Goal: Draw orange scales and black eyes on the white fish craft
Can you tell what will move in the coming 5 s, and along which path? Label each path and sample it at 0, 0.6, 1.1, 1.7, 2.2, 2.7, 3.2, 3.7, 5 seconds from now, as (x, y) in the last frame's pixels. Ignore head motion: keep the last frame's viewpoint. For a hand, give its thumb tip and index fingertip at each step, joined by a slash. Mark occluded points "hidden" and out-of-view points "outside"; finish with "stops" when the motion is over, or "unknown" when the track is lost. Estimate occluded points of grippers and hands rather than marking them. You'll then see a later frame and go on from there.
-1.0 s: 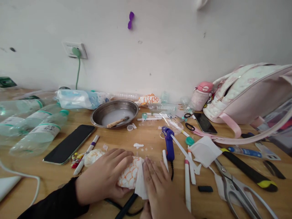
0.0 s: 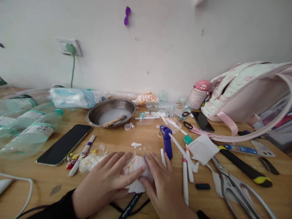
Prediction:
white fish craft with orange scales: (116, 170) (114, 166) (114, 167) (115, 167) (116, 167) (123, 159) (128, 147) (128, 147) (127, 149)
white tissue piece: (140, 174) (138, 167) (138, 172) (137, 175) (137, 173) (145, 167) (142, 185) (145, 178) (149, 160)
left hand: (123, 181)/(140, 168) (117, 170)/(135, 158) (124, 175)/(130, 154) (127, 182)/(134, 160) (130, 182)/(133, 154) (121, 170)/(135, 157) (143, 179)/(139, 176) (134, 172)/(133, 181) (151, 147)/(153, 151)
right hand: (143, 174)/(144, 157) (162, 169)/(156, 174) (169, 173)/(158, 173) (152, 174)/(146, 181) (153, 167)/(152, 159) (155, 162)/(154, 164) (151, 177)/(148, 166) (158, 171)/(156, 173) (157, 159)/(153, 155)

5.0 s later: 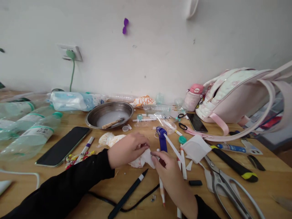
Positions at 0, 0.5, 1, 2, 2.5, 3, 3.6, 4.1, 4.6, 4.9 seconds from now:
white fish craft with orange scales: (124, 148) (122, 150) (121, 156) (132, 180) (145, 204) (143, 202) (128, 194) (125, 187) stops
white tissue piece: (145, 158) (140, 162) (137, 167) (158, 177) (149, 194) (142, 191) (135, 170) (135, 153) (135, 154) (133, 154)
blue hot glue gun: (162, 139) (162, 139) (162, 139) (162, 139) (162, 139) (162, 137) (161, 135) (172, 132) (166, 138) (160, 144)
left hand: (147, 146)/(148, 150) (142, 150)/(145, 148) (136, 161)/(135, 153) (117, 201)/(134, 144) outside/(146, 195) outside/(151, 202) (116, 197)/(138, 164) (129, 163)/(131, 151) (130, 155)/(132, 155) (129, 147)/(130, 146)
right hand: (153, 157)/(149, 155) (149, 165)/(145, 163) (145, 171)/(141, 172) (158, 175)/(151, 172) (151, 193)/(145, 194) unknown

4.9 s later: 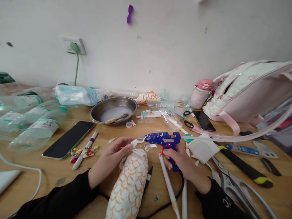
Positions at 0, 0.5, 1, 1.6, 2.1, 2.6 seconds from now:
blue hot glue gun: (165, 142) (171, 135) (161, 140) (155, 143) (156, 143) hidden
left hand: (133, 144)/(134, 143) (125, 142)/(125, 140) (141, 144)/(142, 147) (144, 142)/(149, 143) (142, 141)/(142, 142) unknown
right hand: (163, 151)/(168, 158) (165, 142)/(170, 149) (153, 149)/(152, 157) (146, 156)/(145, 152) (148, 153)/(148, 155) unknown

